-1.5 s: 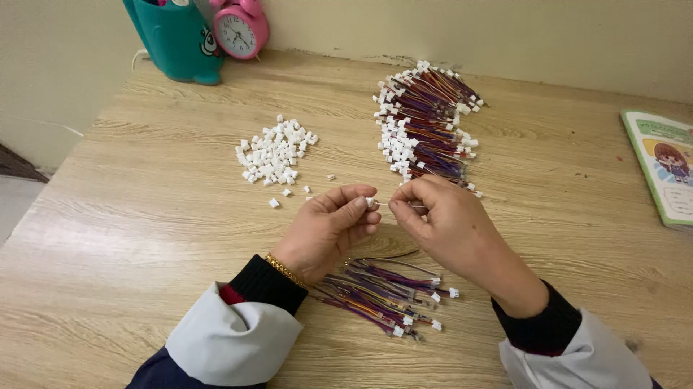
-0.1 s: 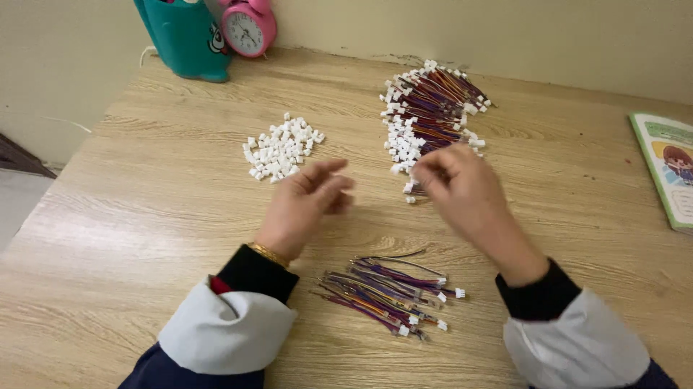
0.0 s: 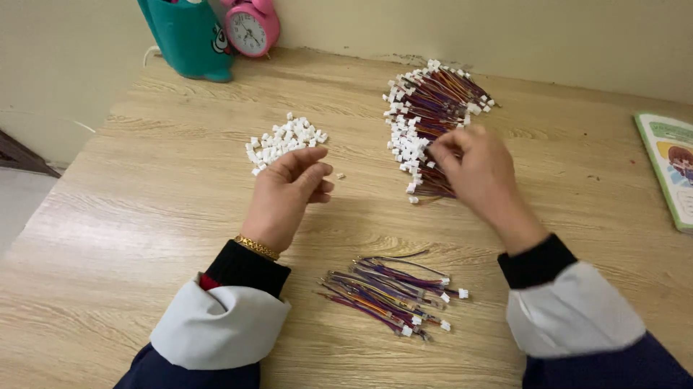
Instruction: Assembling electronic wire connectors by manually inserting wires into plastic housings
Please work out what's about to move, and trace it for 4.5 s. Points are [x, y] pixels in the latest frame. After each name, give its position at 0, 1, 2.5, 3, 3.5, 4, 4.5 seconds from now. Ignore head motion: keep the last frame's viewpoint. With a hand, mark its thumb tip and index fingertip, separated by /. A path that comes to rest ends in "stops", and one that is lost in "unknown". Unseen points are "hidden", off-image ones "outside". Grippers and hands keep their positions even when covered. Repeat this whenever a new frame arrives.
thin pale wire: [448, 155] [455, 180] stops
thin dark wire: [405, 256] [394, 257] [401, 206] [411, 217] [415, 214] [420, 209] [415, 214]
left hand: [326, 167]/[327, 155] [335, 180]/[335, 165] [371, 208]/[370, 204] [399, 219]/[400, 219] [405, 216]/[402, 218] [389, 238]/[348, 179] [331, 249]/[305, 193]
right hand: [435, 150]/[438, 149] [411, 257]/[418, 253] [433, 207]/[423, 212] [412, 217]/[406, 219] [419, 215]/[416, 226] stops

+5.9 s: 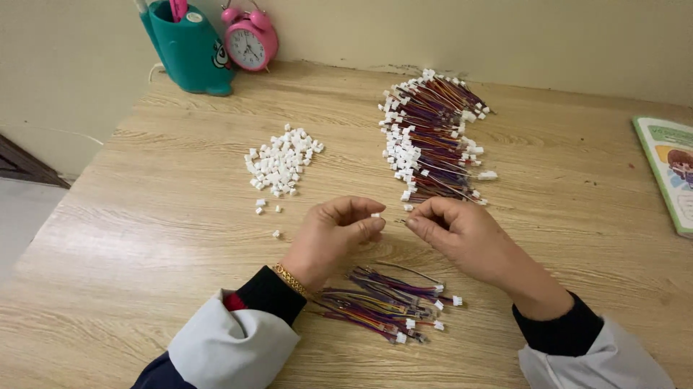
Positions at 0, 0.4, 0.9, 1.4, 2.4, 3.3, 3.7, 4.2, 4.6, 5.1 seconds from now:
thin dark wire: [407, 221] [406, 223] [403, 225] [403, 227] [404, 227] [440, 174] [431, 185] hidden hidden hidden
small white connector housing: [376, 216] [393, 225] [392, 226] [385, 222] [388, 227] [414, 171] [408, 179] hidden hidden hidden
thin grey wire: [410, 270] [410, 270] [410, 270] [410, 270] [410, 270] [410, 270] [411, 270] [391, 230] [400, 218] [398, 221]
left hand: [386, 224]/[384, 210] [393, 227]/[394, 218] [389, 224]/[392, 220] [380, 222]/[385, 214] [389, 233]/[390, 220] [386, 251]/[386, 238] [389, 263]/[381, 257] [386, 231]/[380, 227] [385, 220]/[386, 221] [386, 224]/[388, 220]
right hand: [413, 221]/[409, 230] [412, 218]/[409, 229] [408, 226]/[408, 229] [407, 227]/[404, 228] [408, 229]/[407, 233] [424, 171]/[425, 169] [416, 184]/[412, 176] [398, 227]/[393, 229] [408, 218]/[405, 221] [400, 219]/[394, 221]

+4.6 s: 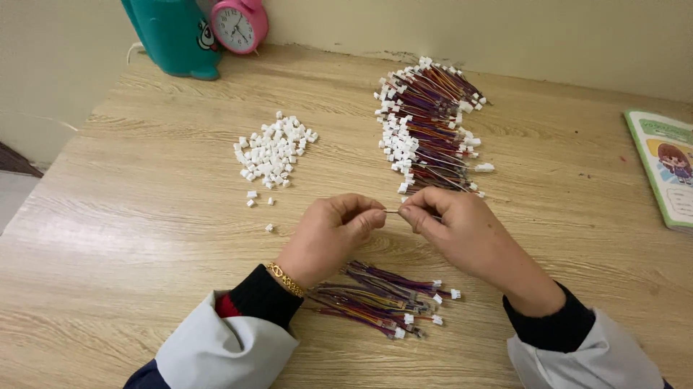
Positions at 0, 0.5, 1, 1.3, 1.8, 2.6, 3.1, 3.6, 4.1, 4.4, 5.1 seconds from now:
thin grey wire: [396, 212] [394, 214] [413, 213] [415, 213] [415, 220] [417, 222] [418, 222] [417, 224] [430, 183] [442, 144] hidden
small white connector housing: hidden hidden hidden hidden [340, 169] [372, 213] [375, 216] [380, 220] [398, 178] [414, 141] hidden
left hand: [381, 213]/[382, 215] [382, 218]/[384, 213] [317, 136]/[314, 133] [315, 138]/[312, 141] [342, 177]/[344, 166] [363, 206]/[373, 206] [368, 208]/[377, 210] [374, 214]/[380, 214] [367, 205]/[362, 185] [368, 246]/[369, 235] [373, 270]/[368, 263]
right hand: [406, 212]/[402, 215] [397, 213]/[391, 215] [399, 213]/[395, 214] [399, 213]/[395, 216] [396, 220]/[393, 220] [393, 220]/[393, 220] [395, 217]/[396, 219] [394, 221]/[393, 224] [411, 184]/[412, 182] [427, 145]/[429, 141] [428, 284]/[430, 280]

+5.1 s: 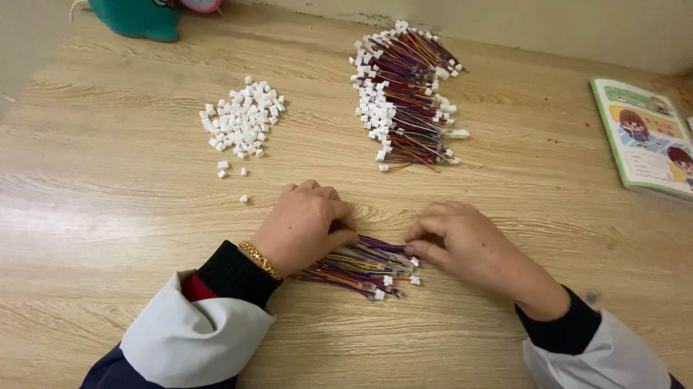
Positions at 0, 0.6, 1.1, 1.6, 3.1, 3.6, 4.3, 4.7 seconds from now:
purple wire pair: [381, 243] [381, 224] [396, 215] [390, 208] [365, 185] [361, 185] [377, 183] [377, 182]
purple and orange wire with white plug: hidden [381, 229] [391, 227] [386, 224] [376, 215] stops
left hand: [354, 237]/[348, 231] [364, 230]/[357, 206] [375, 284]/[373, 195] [357, 213]/[357, 205] [350, 186]/[351, 184] [344, 181]/[348, 182] [264, 158]/[264, 150] [263, 158]/[260, 155]
right hand: [407, 247]/[410, 244] [405, 237]/[406, 230] [423, 218]/[420, 216] [427, 216]/[424, 217] [367, 186]/[361, 185] [363, 186]/[361, 188] [377, 183]/[374, 188] [375, 183]/[373, 188]

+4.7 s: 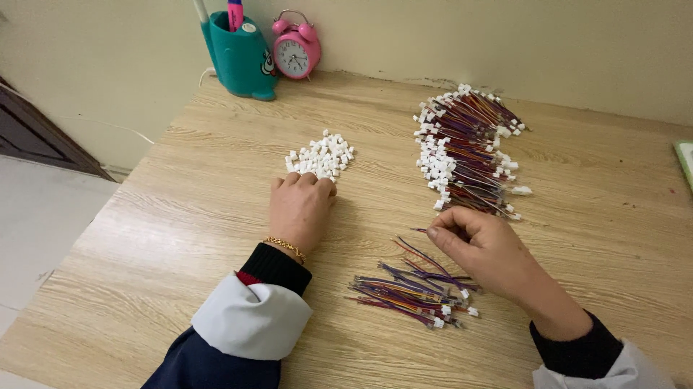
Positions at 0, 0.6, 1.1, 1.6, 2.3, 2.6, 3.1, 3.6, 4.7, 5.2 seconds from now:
small white connector housing: hidden hidden [418, 235] [415, 231] [411, 227] [406, 226] [410, 228] stops
left hand: [331, 199]/[329, 196] [390, 224]/[405, 213] [417, 233]/[418, 227] [418, 231]/[416, 227] [404, 228]/[413, 220] [400, 226]/[407, 217] [404, 228]/[409, 217] [406, 233]/[414, 224] [403, 228]/[407, 217] [407, 232]/[412, 219]

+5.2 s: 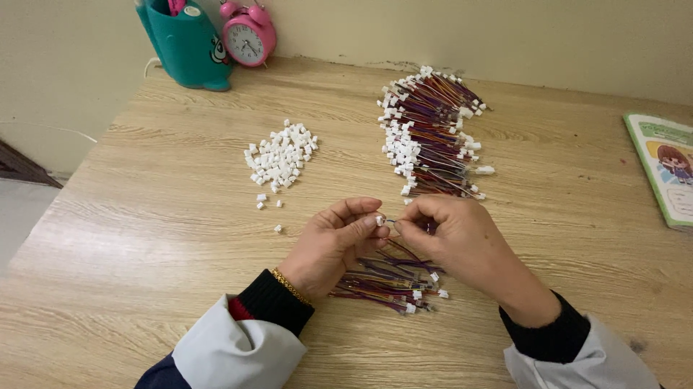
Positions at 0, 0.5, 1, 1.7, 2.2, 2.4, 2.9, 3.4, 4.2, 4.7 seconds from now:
purple wire pair: [397, 223] [398, 228] [391, 217] [395, 219] [395, 220] [395, 220] [395, 221] [394, 217] [436, 156] hidden
small white connector housing: [380, 220] [386, 229] [377, 219] [377, 220] [378, 221] [378, 221] [380, 223] [378, 218] [413, 155] hidden
purple and orange wire with white plug: [407, 252] [407, 252] [407, 252] [407, 252] [407, 252] [407, 252] [407, 252] [407, 252] [407, 252] [375, 238]
left hand: [374, 220]/[379, 207] [381, 226]/[385, 212] [369, 218]/[375, 205] [371, 218]/[376, 205] [372, 219]/[375, 207] [374, 219]/[377, 208] [373, 221]/[376, 207] [374, 217]/[374, 205] [370, 236]/[373, 220] [368, 233]/[363, 228]
right hand: [397, 225]/[398, 229] [396, 227]/[396, 233] [393, 216]/[385, 219] [404, 230]/[405, 234] [402, 227]/[404, 231] [400, 228]/[405, 228] [400, 228]/[404, 231] [397, 219]/[394, 224] [423, 159]/[423, 151] [390, 234]/[391, 230]

